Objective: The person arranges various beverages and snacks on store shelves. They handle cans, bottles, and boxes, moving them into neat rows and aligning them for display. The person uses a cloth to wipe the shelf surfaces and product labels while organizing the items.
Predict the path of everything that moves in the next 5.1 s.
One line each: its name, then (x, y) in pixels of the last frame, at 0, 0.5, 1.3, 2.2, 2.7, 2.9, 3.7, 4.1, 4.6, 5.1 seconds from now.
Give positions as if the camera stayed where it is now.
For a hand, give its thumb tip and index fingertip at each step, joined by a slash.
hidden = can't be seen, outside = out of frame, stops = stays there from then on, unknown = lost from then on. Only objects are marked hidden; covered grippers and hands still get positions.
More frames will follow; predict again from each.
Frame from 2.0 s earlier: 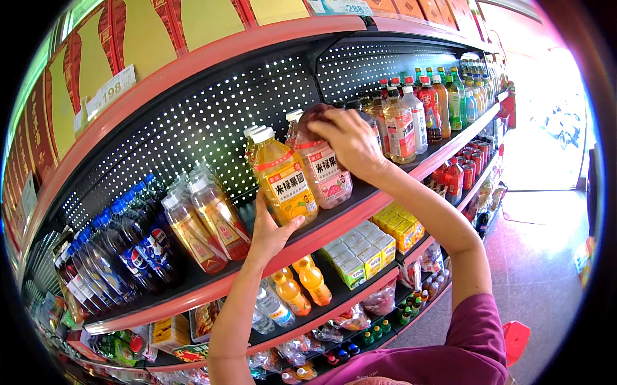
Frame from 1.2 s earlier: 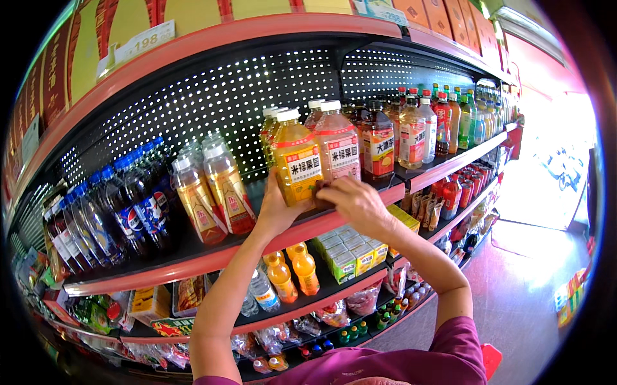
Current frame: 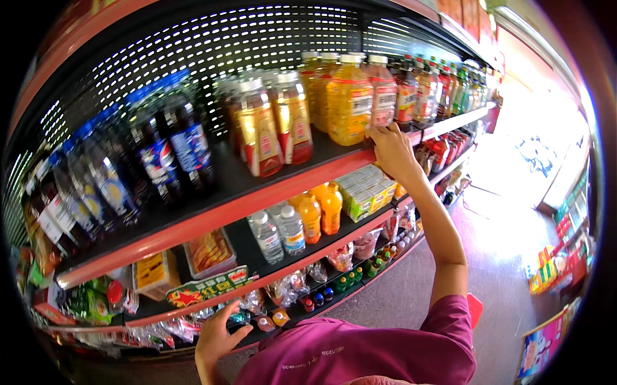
dark brown cloth: (371, 142) (239, 203) (137, 134) (164, 117) (169, 198) (140, 146) (200, 197) (305, 209) (191, 201) (82, 119)
left hand: (253, 329)/(238, 301) (230, 346)/(218, 321) (137, 70)/(156, 67) (150, 50)/(181, 48) (154, 37)/(179, 55) (158, 31)/(182, 62) (158, 39)/(181, 58) (158, 49)/(169, 40) (124, 161)/(222, 167) (33, 130)/(59, 113)
right hand: (379, 145)/(371, 135) (243, 197)/(227, 187) (147, 161)/(124, 151) (175, 157)/(150, 140) (164, 181)/(148, 184) (143, 116)/(127, 111) (238, 199)/(214, 193) (305, 178)/(285, 168) (196, 200)/(167, 149) (89, 127)/(69, 112)

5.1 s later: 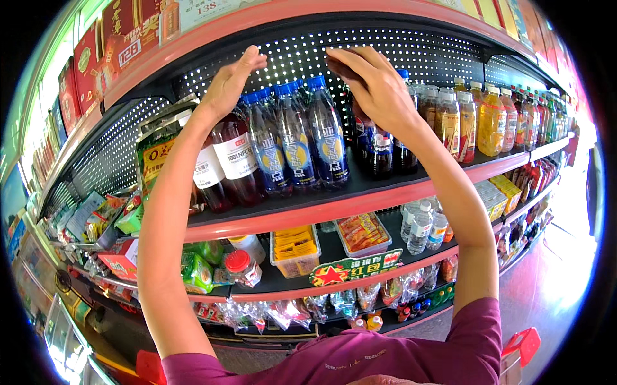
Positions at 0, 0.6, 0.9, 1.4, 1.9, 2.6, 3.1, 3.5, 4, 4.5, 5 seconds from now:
dark brown cloth: (345, 69) (292, 81) (247, 95) (258, 177) (317, 202) (404, 180) (436, 172) (438, 172) (412, 150) (239, 199) (198, 148)
left hand: (254, 52)/(260, 61) (227, 47)/(258, 63) (218, 48)/(257, 60) (279, 61)/(297, 72) (294, 85)/(295, 81) (330, 84)/(310, 76) (326, 88)/(312, 82) (329, 91)/(323, 82) (353, 95)/(363, 108) (155, 129)/(190, 119) (157, 117)/(198, 114)
right hand: (348, 79)/(330, 56) (295, 85)/(284, 74) (257, 106)/(243, 95) (262, 204)/(243, 193) (328, 209)/(304, 200) (419, 189)/(395, 177) (444, 180)/(428, 166) (447, 183)/(431, 167) (419, 139)/(424, 109) (226, 163)/(226, 144) (188, 170)/(181, 159)

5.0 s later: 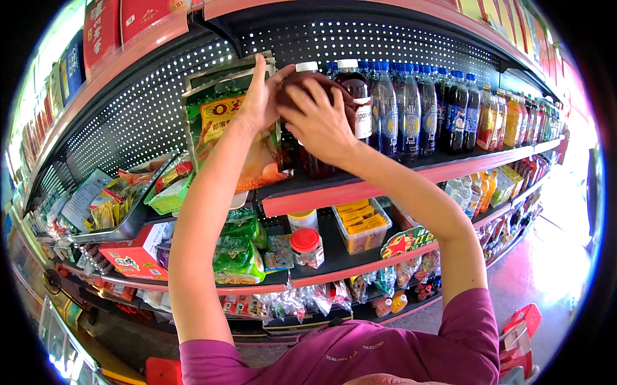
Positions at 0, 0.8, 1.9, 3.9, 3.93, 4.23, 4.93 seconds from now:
dark brown cloth: (316, 99) (346, 167) (324, 149) (454, 252) (449, 252) (397, 261) (316, 177)
left hand: (259, 54)/(302, 66) (321, 47)/(320, 54) (350, 29)/(342, 49) (399, 147)/(393, 116) (408, 180)/(403, 146) (377, 258)/(389, 255) (335, 180)/(319, 164)
right hand: (294, 124)/(288, 108) (353, 183)/(337, 168) (318, 171)/(301, 157) (469, 243)/(464, 234) (462, 245)/(458, 234) (379, 277)/(385, 250) (377, 295)/(376, 288)

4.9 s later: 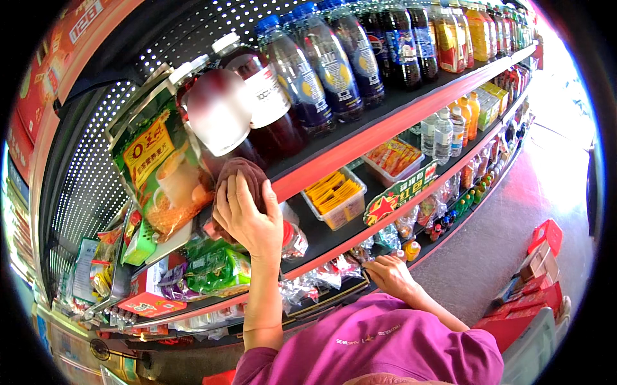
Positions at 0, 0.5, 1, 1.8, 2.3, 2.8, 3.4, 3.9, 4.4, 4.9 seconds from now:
dark brown cloth: (239, 188) (316, 151) (398, 106) (508, 175) (478, 182) (448, 122) (471, 58) (398, 12) (425, 78) (458, 84)
left hand: (262, 181)/(238, 172) (343, 142)/(332, 130) (418, 105)/(415, 89) (501, 152)/(502, 146) (458, 192)/(456, 181) (429, 126)/(433, 116) (414, 53)/(370, 34) (405, 70)/(373, 53) (402, 73)/(380, 52) (405, 71)/(379, 56)
right hand: (369, 273)/(366, 265) (411, 257)/(409, 251) (463, 240)/(460, 235) (476, 190)/(478, 170) (486, 191)/(476, 176) (478, 137)/(457, 92) (478, 44)/(460, 36) (399, 33)/(394, 5) (439, 83)/(428, 76) (468, 92)/(461, 84)

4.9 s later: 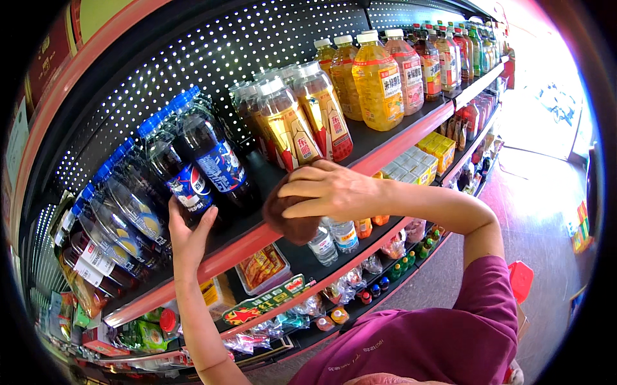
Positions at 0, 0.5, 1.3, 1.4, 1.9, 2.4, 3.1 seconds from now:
dark brown cloth: (291, 210) (378, 138) (276, 123) (294, 147) (334, 163) (410, 140) (361, 148)
left hand: (213, 207)/(190, 189) (207, 208)/(170, 189) (308, 168)/(265, 136) (312, 168)/(267, 131) (306, 174)/(262, 136) (305, 168)/(262, 133) (305, 170)/(258, 138)
right hand: (317, 213)/(291, 214) (395, 132)/(376, 126) (299, 135)/(278, 117) (317, 157)/(293, 142) (360, 164)/(340, 161) (425, 141)/(410, 131) (351, 134)/(337, 122)

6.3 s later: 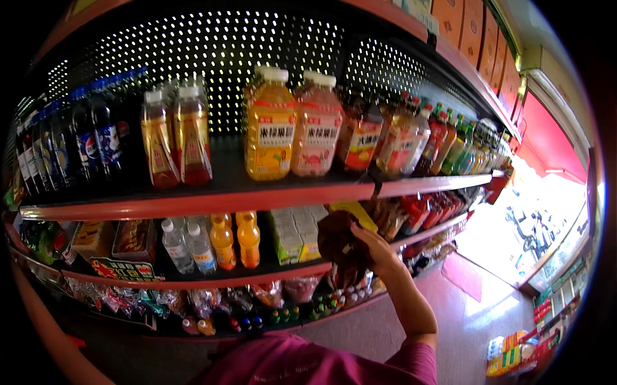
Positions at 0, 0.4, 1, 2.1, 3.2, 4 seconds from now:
dark brown cloth: (342, 245) (345, 137) (306, 114) (261, 141) (375, 89) (351, 165)
right hand: (351, 228)/(339, 226) (359, 128)/(351, 114) (302, 145)/(294, 119) (264, 170)/(247, 155) (394, 91)/(384, 75) (362, 181)/(352, 172)

